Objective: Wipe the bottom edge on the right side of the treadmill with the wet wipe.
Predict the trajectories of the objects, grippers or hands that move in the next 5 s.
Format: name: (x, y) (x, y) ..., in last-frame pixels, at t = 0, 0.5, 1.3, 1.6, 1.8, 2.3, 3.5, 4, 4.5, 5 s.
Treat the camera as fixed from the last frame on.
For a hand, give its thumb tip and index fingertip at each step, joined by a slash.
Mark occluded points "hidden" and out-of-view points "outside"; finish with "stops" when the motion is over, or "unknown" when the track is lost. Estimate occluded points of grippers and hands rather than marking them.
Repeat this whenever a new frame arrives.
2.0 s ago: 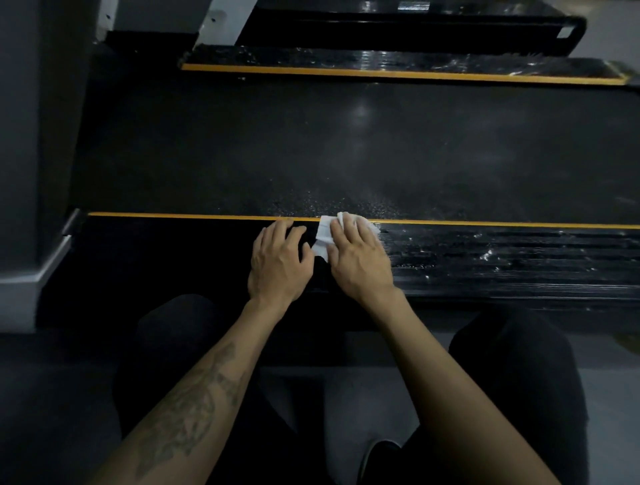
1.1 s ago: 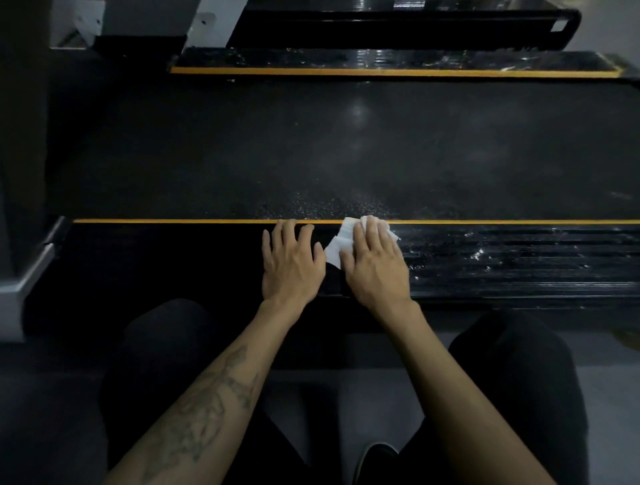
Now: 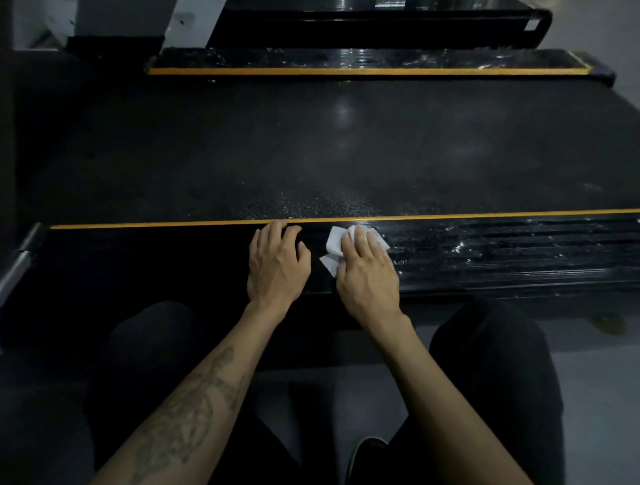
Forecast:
white wet wipe: (353, 247) (346, 265) (348, 271) (355, 275) (345, 269) (357, 275) (373, 283) (377, 278) (390, 271) (390, 270)
left hand: (297, 245)/(292, 232) (297, 245)/(293, 232) (300, 247)/(296, 234) (300, 247)/(296, 233) (300, 247)/(296, 233) (299, 248)/(296, 234) (318, 248)/(313, 240) (328, 245)/(320, 230) stops
right hand: (346, 257)/(349, 229) (330, 274)/(347, 246) (332, 280)/(349, 251) (339, 284)/(360, 257) (332, 279)/(348, 248) (334, 292)/(361, 261) (344, 302)/(373, 273) (351, 296)/(376, 262) (366, 285)/(390, 253) (355, 283)/(387, 255)

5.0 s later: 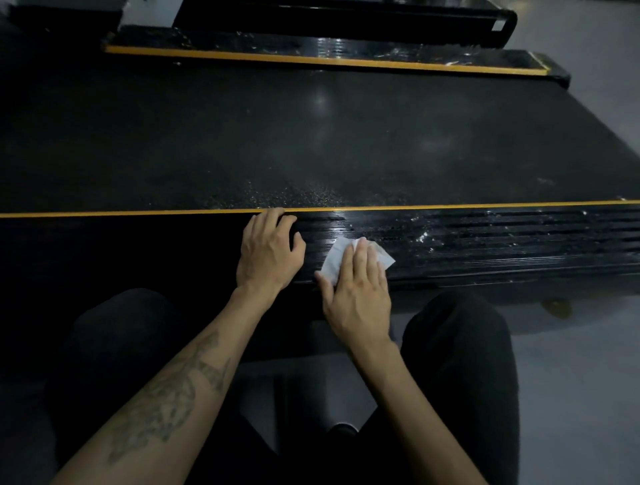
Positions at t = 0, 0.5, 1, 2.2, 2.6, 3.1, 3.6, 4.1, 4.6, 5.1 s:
white wet wipe: (356, 259) (346, 250) (352, 237) (352, 230) (350, 225) (347, 225) (360, 223) (374, 230) (372, 246) (367, 250)
left hand: (293, 235)/(288, 221) (293, 235)/(288, 221) (292, 236)/(287, 222) (292, 236)/(288, 224) (293, 236)/(288, 225) (302, 239)/(301, 220) (323, 238)/(310, 227) (325, 238)/(321, 214) stops
right hand: (321, 272)/(354, 245) (324, 260)/(343, 232) (333, 243)/(351, 218) (329, 236)/(347, 212) (328, 229)/(345, 206) (327, 231)/(340, 208) (342, 230)/(353, 206) (354, 236)/(374, 212) (346, 253)/(368, 228) (345, 259)/(363, 232)

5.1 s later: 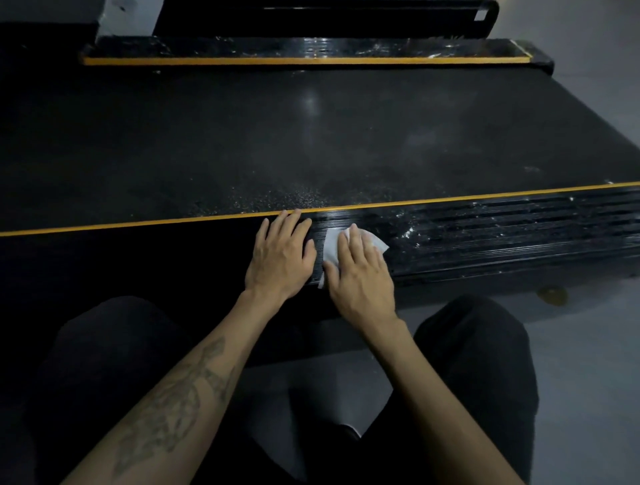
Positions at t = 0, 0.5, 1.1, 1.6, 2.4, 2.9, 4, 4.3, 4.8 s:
white wet wipe: (352, 249) (361, 246) (350, 263) (364, 263) (391, 262) (389, 257) (388, 250) (396, 250) (387, 238)
left hand: (308, 241)/(304, 219) (312, 242)/(312, 219) (313, 244)/(311, 222) (313, 244)/(311, 223) (342, 238)/(331, 219) stops
right hand: (330, 259)/(348, 231) (342, 255)/(359, 228) (327, 276)/(345, 250) (343, 273)/(366, 244) (361, 277)/(391, 250) (355, 270)/(384, 239) (355, 258)/(383, 232) (367, 257)/(394, 233) (364, 244)/(383, 218)

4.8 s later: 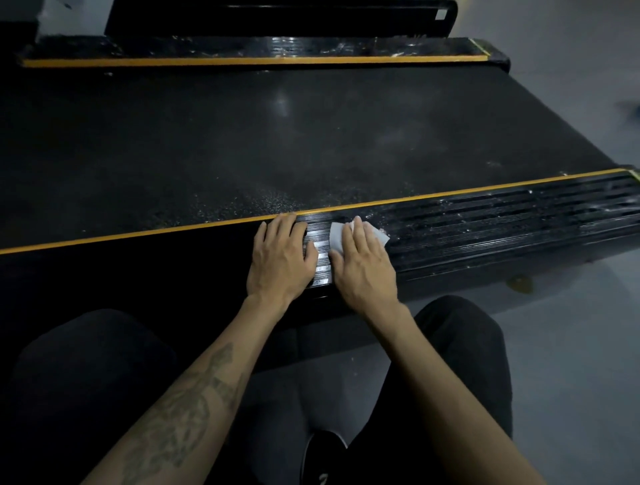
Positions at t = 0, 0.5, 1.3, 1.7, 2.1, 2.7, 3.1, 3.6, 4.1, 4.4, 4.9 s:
white wet wipe: (357, 241) (360, 244) (360, 228) (357, 235) (357, 233) (357, 227) (357, 224) (349, 227) (354, 218) (342, 214) (361, 215)
right hand: (334, 248)/(352, 221) (350, 268)/(351, 246) (341, 239)/(356, 213) (335, 251)/(347, 231) (333, 244)/(350, 221) (332, 239)/(350, 217) (334, 235)/(349, 208) (326, 235)/(339, 211) (332, 229)/(350, 202) (329, 223)/(334, 197) (345, 223)/(355, 200)

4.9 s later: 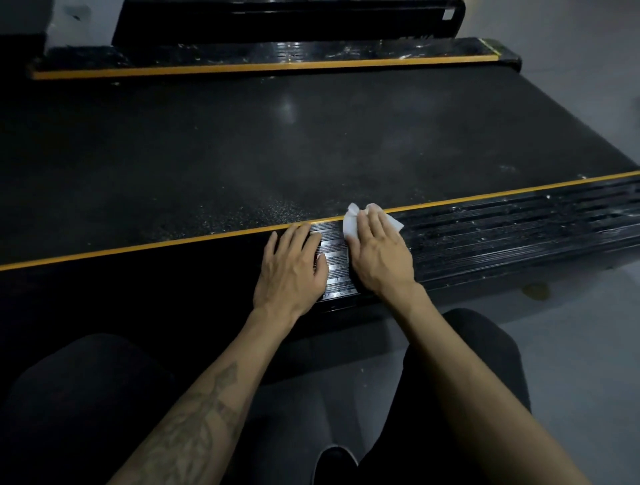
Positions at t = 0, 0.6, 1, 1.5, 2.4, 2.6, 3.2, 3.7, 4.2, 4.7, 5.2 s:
white wet wipe: (370, 224) (368, 227) (375, 226) (387, 241) (380, 253) (391, 259) (386, 257) (394, 270) (384, 275) (395, 270) (407, 280)
left hand: (320, 256)/(315, 235) (330, 253)/(321, 245) (341, 252)/(336, 223) (340, 251)/(335, 224) (338, 251)/(334, 226) (341, 252)/(336, 226) (339, 252)/(335, 229) (339, 253)/(334, 229) (340, 255)/(335, 231) (344, 257)/(342, 232) (360, 246)/(348, 233)
right hand: (354, 233)/(364, 208) (349, 239)/(361, 213) (356, 235)/(369, 208) (363, 250)/(385, 225) (357, 264)/(373, 236) (367, 265)/(389, 241) (367, 267)/(386, 239) (372, 276)/(390, 251) (366, 282)/(379, 257) (374, 279)/(393, 250) (375, 293)/(404, 267)

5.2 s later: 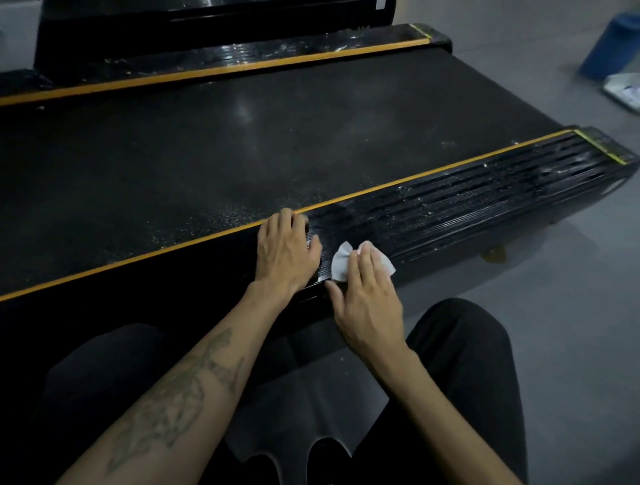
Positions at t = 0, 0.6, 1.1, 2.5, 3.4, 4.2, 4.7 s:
white wet wipe: (361, 263) (377, 248) (368, 249) (359, 232) (363, 219) (356, 216) (337, 211)
left hand: (313, 238)/(300, 226) (319, 233)/(307, 210) stops
right hand: (332, 280)/(358, 250) (351, 260)/(377, 233) (333, 263)/(364, 233) (339, 240)/(351, 215) (352, 227)/(357, 202) (342, 224)/(349, 199) (324, 215)/(328, 193)

